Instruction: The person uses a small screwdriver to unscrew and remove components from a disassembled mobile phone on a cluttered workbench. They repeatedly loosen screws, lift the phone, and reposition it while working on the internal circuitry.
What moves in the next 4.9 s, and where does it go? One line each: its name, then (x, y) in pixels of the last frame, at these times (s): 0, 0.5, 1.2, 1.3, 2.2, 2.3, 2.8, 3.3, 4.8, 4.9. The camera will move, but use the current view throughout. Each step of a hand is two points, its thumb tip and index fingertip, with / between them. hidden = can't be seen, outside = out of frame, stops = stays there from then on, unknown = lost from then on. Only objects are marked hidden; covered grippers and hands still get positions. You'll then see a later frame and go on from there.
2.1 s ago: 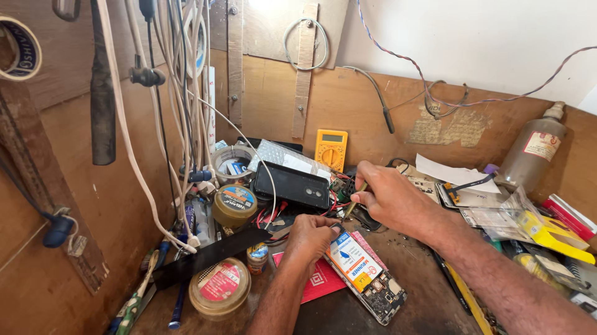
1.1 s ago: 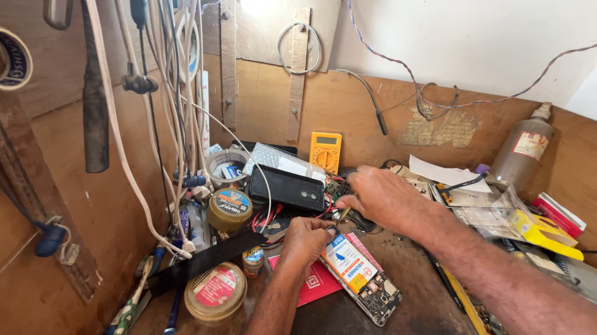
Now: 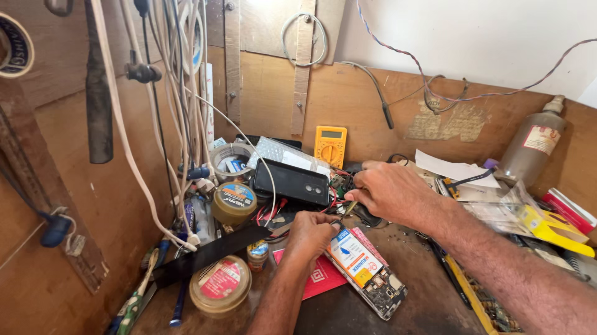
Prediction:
opened smartphone with exposed battery: (365, 271) (364, 271) (364, 272) (363, 272) (363, 273) (363, 273) (362, 273) (361, 272) (374, 261) (374, 260)
small gold screwdriver: (351, 207) (350, 208) (350, 206) (349, 207) (348, 211) (349, 211) (346, 214) (344, 214) (409, 241) (409, 241)
left hand: (340, 227)/(341, 221) (338, 228)/(340, 221) (340, 227)/(341, 221) (340, 228)/(340, 221) (339, 227)/(341, 222) (340, 228)/(342, 223) (339, 228)/(341, 224) (338, 228)/(342, 223) (351, 236)/(350, 206) (354, 232)/(353, 202)
right hand: (351, 200)/(371, 196) (350, 200)/(370, 195) (361, 206)/(358, 198) (363, 205)/(358, 198) (356, 204)/(365, 197) (352, 206)/(360, 196) (357, 210)/(360, 201) (347, 206)/(365, 198) (389, 254)/(390, 265) (392, 255)/(392, 264)

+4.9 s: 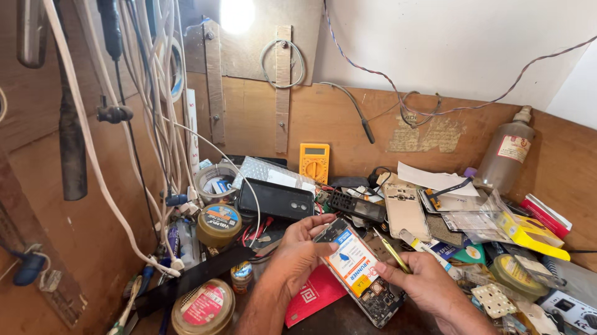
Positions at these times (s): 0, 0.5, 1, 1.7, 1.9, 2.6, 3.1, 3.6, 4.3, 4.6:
opened smartphone with exposed battery: (359, 273) (342, 255) (319, 275) (316, 280) stops
small gold screwdriver: (392, 251) (407, 235) (403, 245) (386, 239) (377, 240) (388, 237) (377, 241) (379, 242) (382, 237) (389, 242)
left hand: (337, 247)/(336, 216) (335, 229)/(338, 220) (325, 248)/(325, 227) (327, 250)/(325, 233) (328, 252)/(327, 234) (326, 252)/(326, 233) (325, 254)/(324, 234) (326, 253)/(327, 232) stops
right hand: (376, 266)/(377, 276) (398, 235)/(388, 254) (392, 252)/(392, 253) (375, 258)/(381, 255) (368, 255)/(372, 252) (379, 251)/(380, 248) (369, 254)/(373, 255) (374, 253)/(378, 244) (376, 250)/(379, 250) (383, 257)/(385, 257)

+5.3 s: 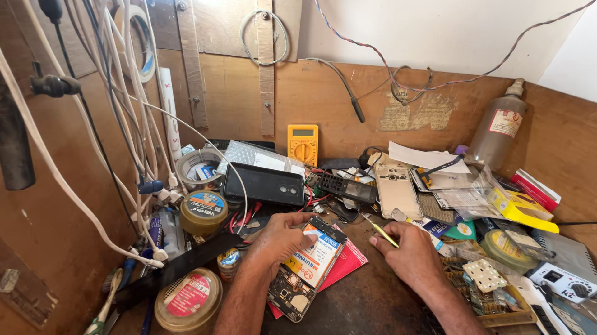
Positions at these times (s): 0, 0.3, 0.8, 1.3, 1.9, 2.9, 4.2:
opened smartphone with exposed battery: (307, 267) (307, 268) (307, 267) (307, 267) (306, 267) (307, 267) (337, 244)
small gold screwdriver: (382, 233) (379, 230) (381, 231) (383, 229) (382, 224) (369, 219) (384, 222)
left hand: (315, 240)/(316, 218) (315, 239)/(317, 218) (315, 240)/(316, 220) (315, 239)/(315, 219) (315, 239)/(317, 225) (315, 237)/(319, 226) (298, 206)/(308, 214)
right hand: (373, 240)/(380, 238) (372, 238)/(383, 237) (372, 240)/(377, 238) (373, 238)/(378, 235) (373, 235)/(378, 234) (358, 229)/(353, 240) (372, 233)/(367, 241)

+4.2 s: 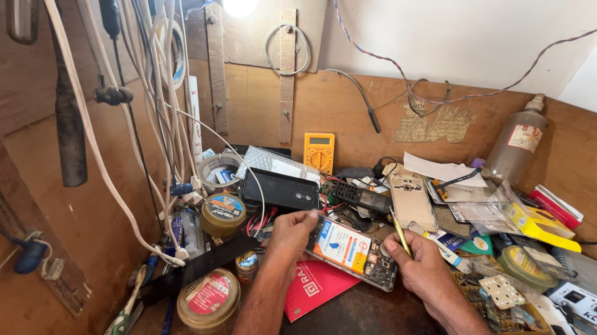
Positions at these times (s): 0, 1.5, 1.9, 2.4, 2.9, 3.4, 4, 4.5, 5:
opened smartphone with exposed battery: (353, 252) (348, 259) (348, 260) (340, 258) (347, 257) (347, 257) (352, 258) stops
small gold screwdriver: (400, 233) (335, 207) (333, 209) (330, 213) (340, 209) (333, 211) (339, 199) (363, 193) (359, 199)
left hand: (315, 212)/(325, 221) (321, 227)/(327, 226) stops
right hand: (388, 243)/(382, 250) (324, 220)/(330, 226) (323, 221)/(329, 225) (322, 221)/(327, 221) (329, 218)/(330, 219) (323, 222)/(330, 225) (335, 210)/(337, 221) (369, 203)/(370, 200) (359, 201)/(363, 198)

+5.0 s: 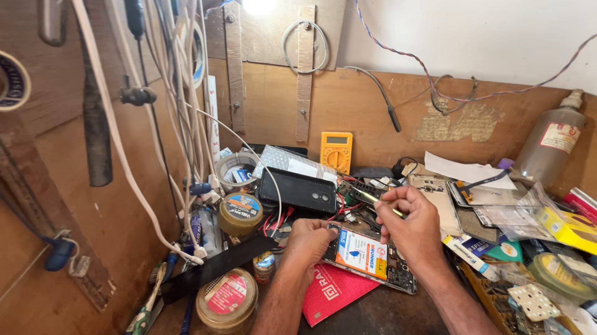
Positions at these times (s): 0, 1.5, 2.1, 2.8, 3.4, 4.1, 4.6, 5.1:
small gold screwdriver: (378, 202) (368, 210) (366, 211) (365, 211) (355, 206) (338, 214) (345, 213) (347, 215)
right hand: (378, 204)/(382, 201) (363, 214)/(378, 184) (361, 214)/(374, 184) (360, 215)/(373, 186) (349, 205)/(362, 196) (343, 207)/(361, 199) (346, 210)/(354, 199) (353, 205)/(355, 194)

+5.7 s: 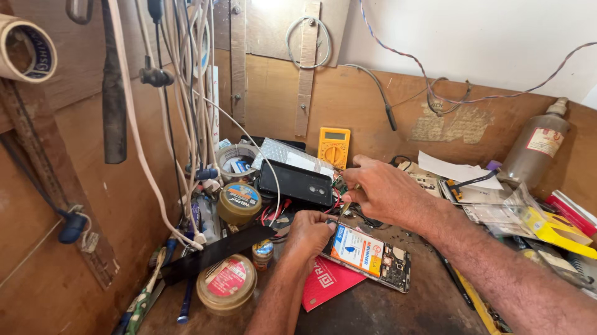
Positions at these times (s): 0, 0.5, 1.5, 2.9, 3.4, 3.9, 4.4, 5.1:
small gold screwdriver: (346, 206) (351, 201) (352, 213) (345, 219) (350, 218) (346, 220) (347, 221) hidden
right hand: (347, 200)/(349, 189) (354, 205)/(356, 193) (350, 209)/(370, 201) (354, 215)/(365, 207) (353, 213)/(368, 204) (356, 215)/(360, 206) (362, 213)/(361, 212) (352, 218)/(370, 205)

